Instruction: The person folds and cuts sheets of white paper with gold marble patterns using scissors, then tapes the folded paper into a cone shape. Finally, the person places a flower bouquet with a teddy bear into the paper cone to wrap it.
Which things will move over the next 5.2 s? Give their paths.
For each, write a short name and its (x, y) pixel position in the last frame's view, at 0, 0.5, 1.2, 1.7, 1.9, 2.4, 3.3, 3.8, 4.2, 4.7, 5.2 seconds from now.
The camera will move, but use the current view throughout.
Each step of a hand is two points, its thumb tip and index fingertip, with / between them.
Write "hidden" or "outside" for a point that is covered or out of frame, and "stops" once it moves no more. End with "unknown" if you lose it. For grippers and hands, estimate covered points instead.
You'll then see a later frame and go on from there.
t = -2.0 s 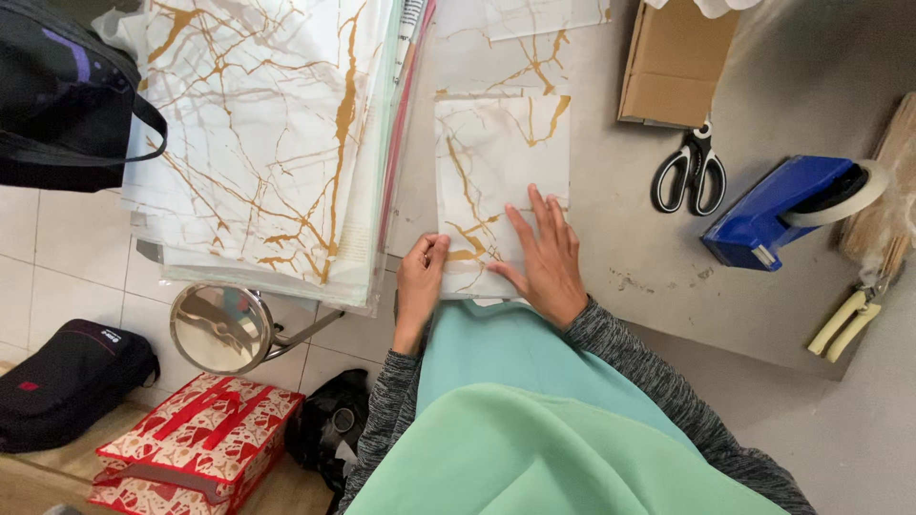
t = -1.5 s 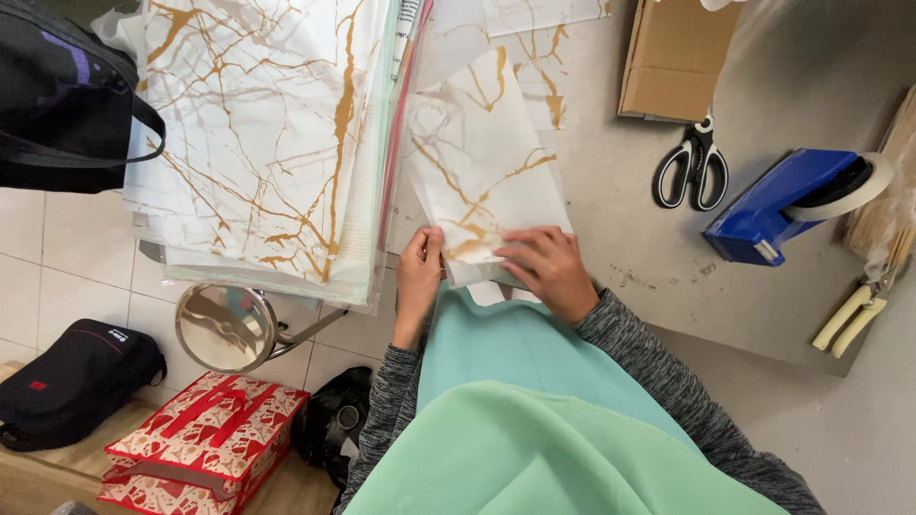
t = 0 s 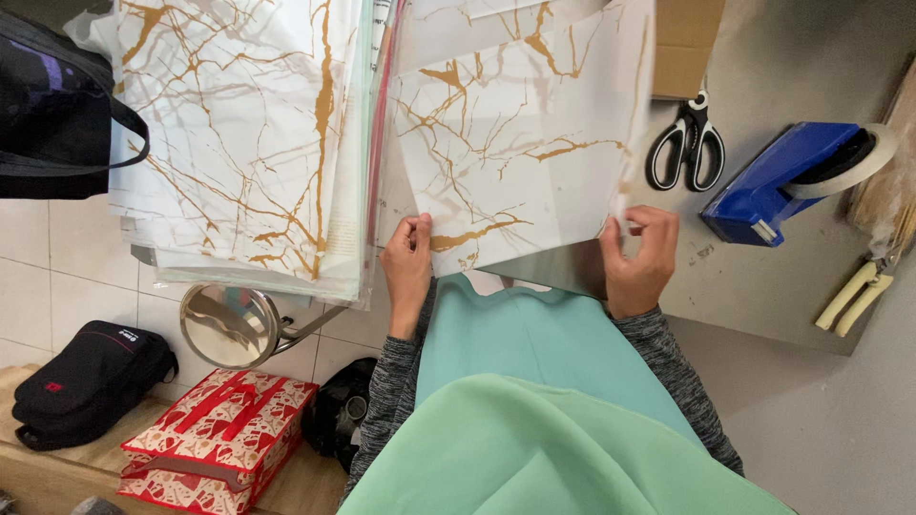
white gold-marbled paper sheet: (522, 143) (488, 154) (476, 158) (476, 158) (476, 157) (475, 158) (482, 161) (478, 164) (495, 142) (526, 116) (488, 128)
left hand: (425, 216)/(431, 236) (423, 215)/(431, 233) (423, 215)/(429, 233) (428, 214)/(433, 231) (425, 214)/(432, 231) (425, 214)/(431, 232) (432, 217)/(436, 231) (433, 217)/(434, 231) (426, 208)/(429, 224) (515, 289)/(510, 229) (487, 199)/(496, 190)
right hand: (612, 216)/(627, 215) (524, 242)/(526, 239) (500, 257)/(498, 246) (497, 260)/(482, 243) (495, 262)/(479, 244) (486, 260)/(473, 244) (529, 192)/(563, 183) (528, 199)/(561, 188) (547, 180)/(561, 169) (571, 170)/(565, 154) (586, 156)/(606, 141)

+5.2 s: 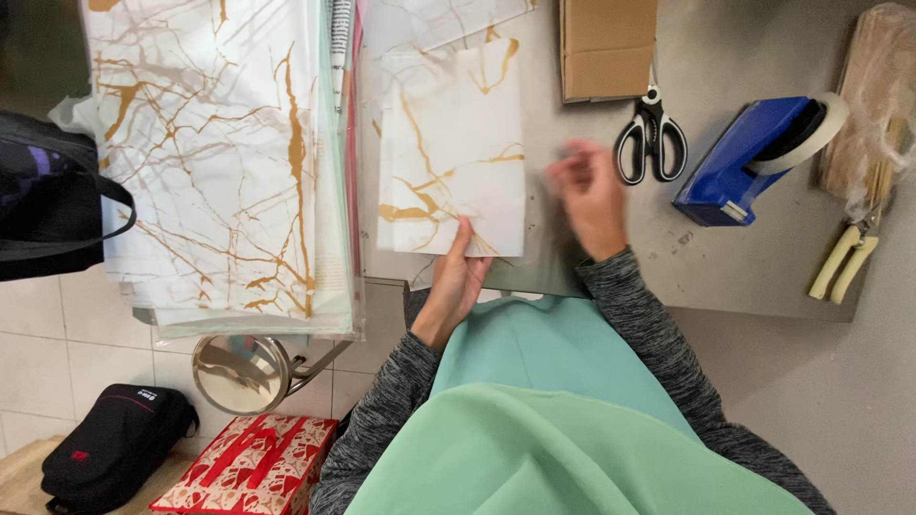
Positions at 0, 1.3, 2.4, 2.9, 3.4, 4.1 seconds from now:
white gold-marbled paper sheet: (454, 150) (477, 130) (481, 159) (471, 165) (459, 168) (466, 179)
black and white scissors: (650, 123) (609, 267) (613, 258) (596, 263) (570, 252) (558, 162)
left hand: (462, 218)/(472, 207) (498, 180)/(507, 165) (506, 209)/(510, 196) (496, 216)/(502, 201) (485, 222)/(492, 208) (488, 249)/(494, 235)
right hand: (550, 163)/(568, 146) (660, 282)/(588, 293) (682, 266)/(591, 288) (657, 276)/(583, 302) (622, 260)/(558, 289) (599, 160)/(540, 193)

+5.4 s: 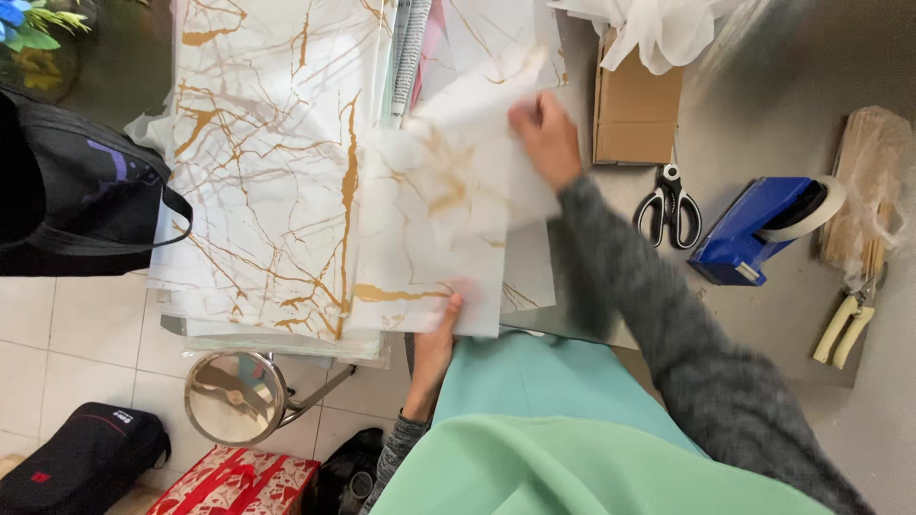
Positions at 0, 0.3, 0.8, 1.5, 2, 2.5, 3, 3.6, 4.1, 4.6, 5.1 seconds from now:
white gold-marbled paper sheet: (429, 243) (451, 258) (468, 258) (458, 259) (466, 245) (466, 243) (500, 211) (477, 214) (510, 184) (521, 207) (503, 227)
small white gold-marbled paper piece: (479, 143) (485, 72) (479, 69) (249, 100) (281, 167) (281, 167) hidden hidden hidden hidden hidden
large white gold-marbled paper sheet: (483, 91) (483, 91) (483, 91) (483, 91) (483, 91) (354, 57) (285, 148) (277, 195) stops
small white gold-marbled paper piece: (530, 265) (530, 265) (530, 265) (530, 265) (530, 265) (530, 265) (530, 265) (530, 265) (530, 265) (507, 129) (553, 152)
left hand: (458, 299)/(454, 293) (458, 318)/(454, 303) (468, 308)/(464, 293) (468, 287)/(467, 280) (462, 299)/(462, 284) (465, 290)/(467, 275) (470, 274)/(472, 270) (486, 253)/(479, 251) (453, 264)/(464, 259) (465, 264)/(466, 250) (435, 222)/(435, 196)
right hand: (513, 110)/(527, 122) (500, 48)/(577, 21) (495, 44)/(523, 23) (274, 100)/(292, 103) (460, 58)/(513, 25) (354, 17)/(351, 14) (281, 97)/(294, 58) (542, 254)/(545, 238) (540, 206)/(563, 159) (539, 282)/(534, 229) (536, 272)/(530, 247)

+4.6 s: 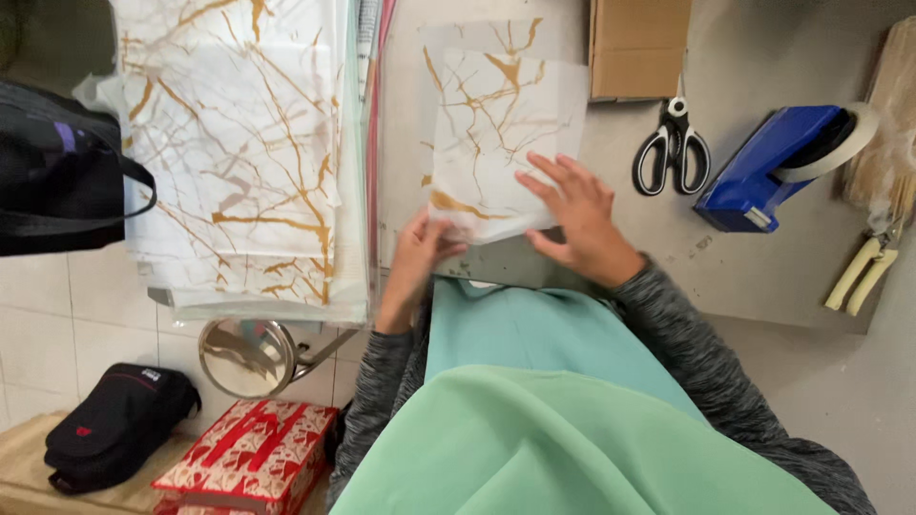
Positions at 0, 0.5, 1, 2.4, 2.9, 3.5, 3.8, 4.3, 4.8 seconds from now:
white gold-marbled paper sheet: (504, 150) (483, 174) (462, 172) (466, 148) (501, 148) (524, 127) (524, 128) (515, 127) (512, 133)
small white gold-marbled paper piece: (484, 57) (546, 81) stops
left hand: (446, 217)/(448, 201) (404, 173)/(404, 143) (371, 148)/(365, 128) (456, 252)/(441, 251) (504, 224)/(489, 192) (538, 182)/(527, 132) (541, 177)/(526, 128) (539, 177)/(518, 125) (532, 174)/(484, 123)
right hand: (525, 233)/(517, 175) (523, 222)/(515, 195) (537, 181)/(542, 139) (467, 267)/(454, 222) (537, 219)/(533, 194) (557, 210)/(570, 179) (578, 207)/(595, 169) (563, 217)/(550, 187) (555, 228)/(533, 201)

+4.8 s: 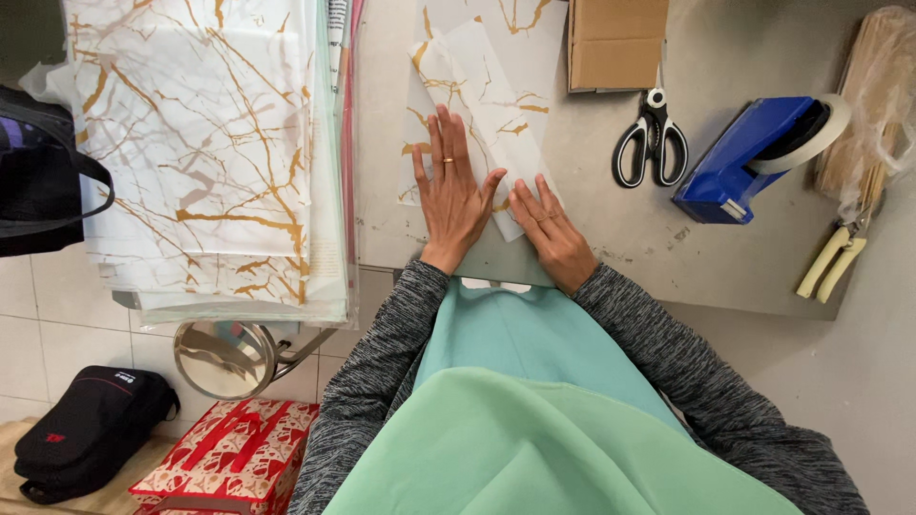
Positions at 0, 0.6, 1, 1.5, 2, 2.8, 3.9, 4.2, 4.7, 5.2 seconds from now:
left hand: (508, 168)/(458, 116) (508, 161)/(469, 112) (509, 157)/(473, 107) (512, 158)/(488, 108) (517, 154)/(493, 105) (523, 152)/(495, 97) (526, 151)/(500, 97) (526, 150)/(501, 97) (528, 158)/(512, 105) (528, 178)/(519, 127)
right hand: (532, 223)/(509, 196) (524, 215)/(500, 190) (526, 215)/(501, 190) (518, 221)/(502, 191) (541, 195)/(531, 169) stops

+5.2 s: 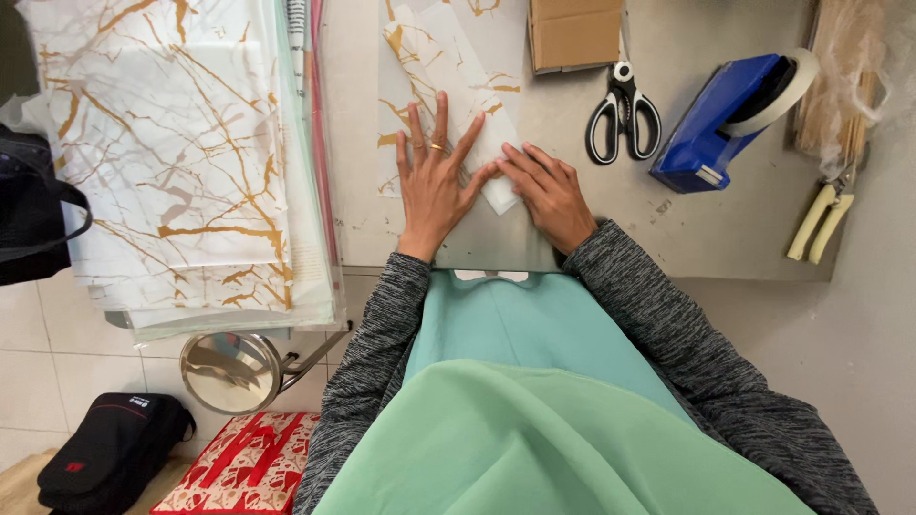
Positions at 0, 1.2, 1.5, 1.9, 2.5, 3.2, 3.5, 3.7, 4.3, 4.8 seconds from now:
white gold-marbled paper sheet: (462, 109) (461, 106) (475, 109) (481, 106) (481, 107) (468, 103) (461, 107) (456, 100) (454, 111) (453, 111)
strip of clear tape: hidden hidden hidden hidden (711, 187) (632, 207) (558, 188) (528, 194) (522, 188) (518, 187)
left hand: (497, 163)/(481, 113) (511, 182)/(486, 116) (515, 187)/(493, 120) (517, 186)/(496, 119) (518, 186)/(496, 120) (513, 181)/(488, 115) (510, 182)/(482, 115) stops
right hand: (515, 184)/(500, 160) (692, 171)/(694, 163) (741, 180)/(738, 170) (729, 171)/(729, 170) (709, 191)/(701, 197) (628, 210)/(638, 203) (561, 189)/(563, 182) (528, 197)/(535, 160) (520, 194)/(542, 180) (515, 193)/(536, 182)

